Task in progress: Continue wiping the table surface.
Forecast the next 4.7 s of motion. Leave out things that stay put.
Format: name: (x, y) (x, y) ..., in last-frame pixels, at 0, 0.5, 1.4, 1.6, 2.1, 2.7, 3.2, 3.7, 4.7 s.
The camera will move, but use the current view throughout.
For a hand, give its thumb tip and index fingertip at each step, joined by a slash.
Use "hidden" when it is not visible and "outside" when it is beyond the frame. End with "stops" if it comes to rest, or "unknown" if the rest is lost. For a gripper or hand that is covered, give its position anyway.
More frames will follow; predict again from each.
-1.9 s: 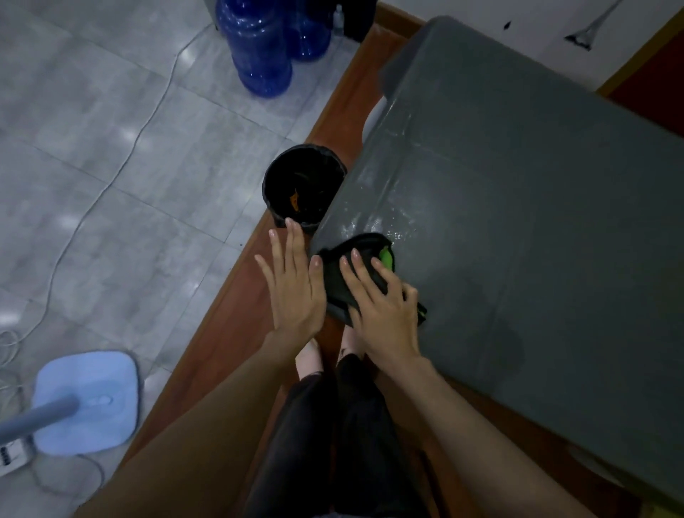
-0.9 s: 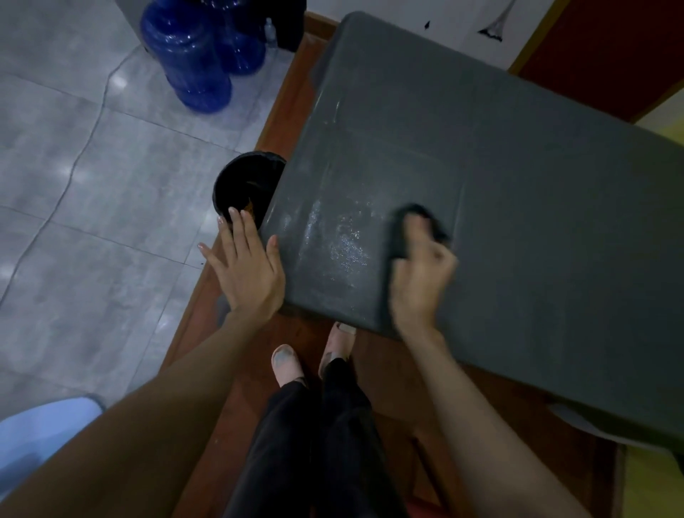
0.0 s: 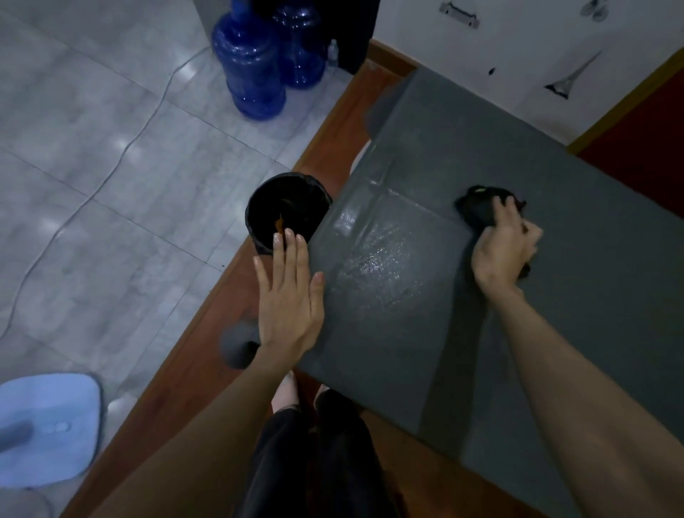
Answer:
black cleaning rag: (487, 211) (442, 162) (390, 142) (402, 111) (441, 74) (600, 171) (562, 203) (443, 221) (537, 351)
left hand: (314, 270)/(294, 237) (330, 278)/(315, 240) (377, 213)/(365, 172) (377, 213)/(366, 175) (380, 212)/(367, 173) (372, 216)/(365, 176) (371, 216)/(366, 176) (372, 272)/(358, 232) (340, 297)/(332, 259)
right hand: (497, 228)/(495, 193) (458, 180)/(443, 143) (390, 163)/(378, 140) (412, 127)/(403, 109) (455, 90)/(448, 65) (611, 183)/(621, 163) (570, 240)/(572, 201) (454, 261)/(449, 213) (527, 375)/(549, 356)

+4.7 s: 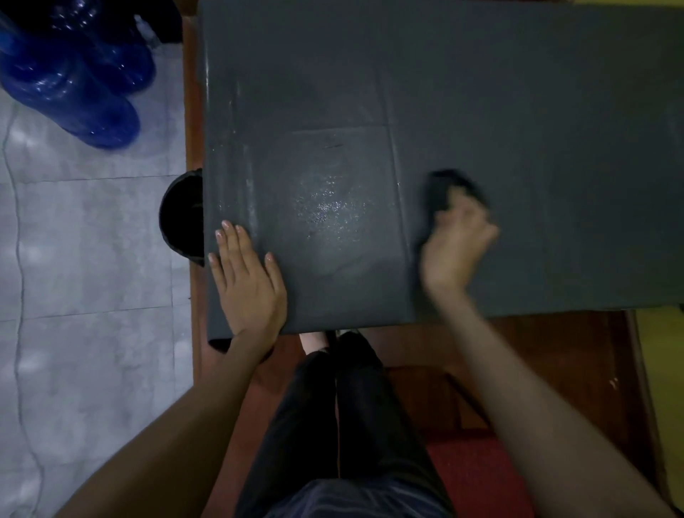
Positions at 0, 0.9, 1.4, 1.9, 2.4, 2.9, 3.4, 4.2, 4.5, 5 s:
black cleaning rag: (449, 194) (549, 289) (530, 214) (453, 143) (448, 100) (561, 46) (608, 24) (468, 18) (682, 102) outside
left hand: (262, 256)/(232, 228) (259, 259)/(231, 229) (375, 210)/(358, 179) (392, 159)/(379, 129) (388, 167)/(372, 137) (381, 109)/(371, 90) (397, 56)/(380, 32) (399, 55)/(378, 28) (406, 57)/(390, 31) (482, 122)/(472, 99)
right hand: (451, 220)/(460, 193) (565, 328)/(562, 287) (547, 249)/(540, 210) (473, 179)/(462, 134) (479, 118)/(453, 99) (560, 75)/(565, 52) (587, 45)/(614, 27) (490, 52)/(480, 4) (674, 125)/outside outside

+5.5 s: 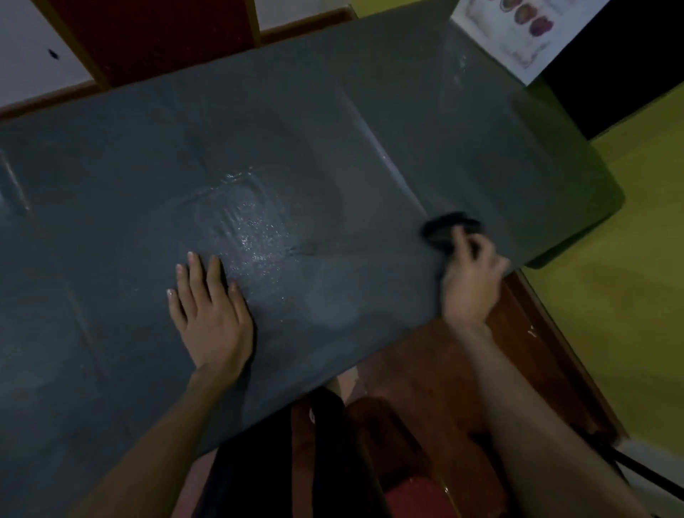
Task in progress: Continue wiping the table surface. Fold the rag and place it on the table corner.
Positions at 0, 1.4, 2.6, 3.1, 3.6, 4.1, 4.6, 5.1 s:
black cleaning rag: (450, 233) (309, 148) (331, 19) (374, 88) (411, 152) (432, 244) (594, 201) (595, 197)
left hand: (227, 287)/(207, 262) (240, 133)/(225, 114) (226, 101)/(199, 86) (231, 103)/(221, 85) (375, 191)/(363, 175) (393, 208)/(380, 187) (399, 208)/(376, 196) (644, 172)/(582, 190)
right hand: (461, 265)/(464, 230) (338, 176)/(319, 138) (352, 36)/(341, 10) (395, 117)/(384, 82) (434, 181)/(423, 144) (459, 262)/(442, 231) (601, 194)/(596, 184) (607, 206)/(579, 170)

